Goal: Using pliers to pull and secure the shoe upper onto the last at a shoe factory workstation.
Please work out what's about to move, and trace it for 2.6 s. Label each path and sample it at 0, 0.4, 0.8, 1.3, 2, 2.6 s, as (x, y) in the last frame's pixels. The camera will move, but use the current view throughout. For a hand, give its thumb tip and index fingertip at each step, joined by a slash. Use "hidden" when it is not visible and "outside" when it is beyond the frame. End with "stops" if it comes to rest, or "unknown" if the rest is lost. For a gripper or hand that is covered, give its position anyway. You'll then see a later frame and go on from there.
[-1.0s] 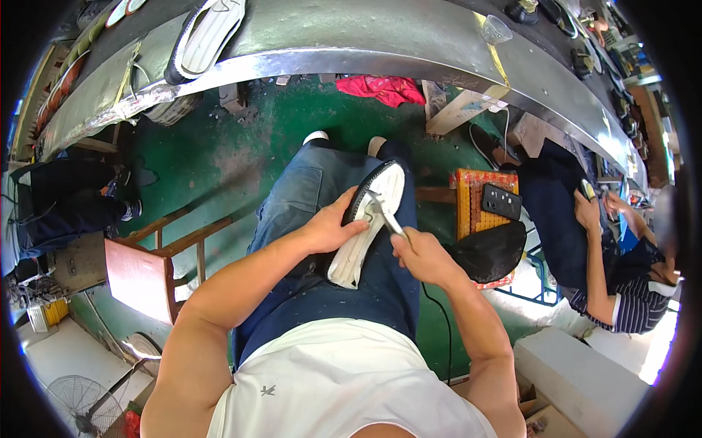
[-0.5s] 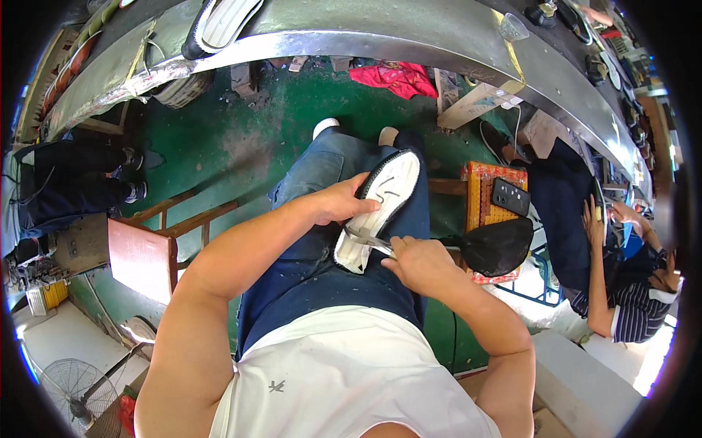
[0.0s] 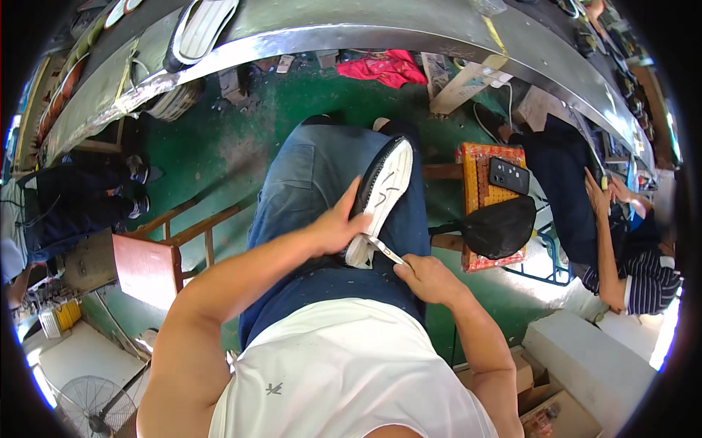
black shoe on a last with white insole: (380, 200) (382, 199) (373, 196) (355, 40) (356, 28) outside
metal lasting pliers: (387, 252) (392, 232) (399, 195) (396, 219) (385, 244) (385, 244)
left hand: (365, 223)/(355, 184) (365, 232)/(350, 188) (360, 225)/(344, 184) (313, 41)/(377, 50) (312, 13)/(381, 23) outside
right hand: (395, 267)/(405, 267) (396, 244)/(400, 243) (405, 186)/(396, 204) (403, 234)/(407, 237) (389, 213)/(413, 161) (369, 57)/outside

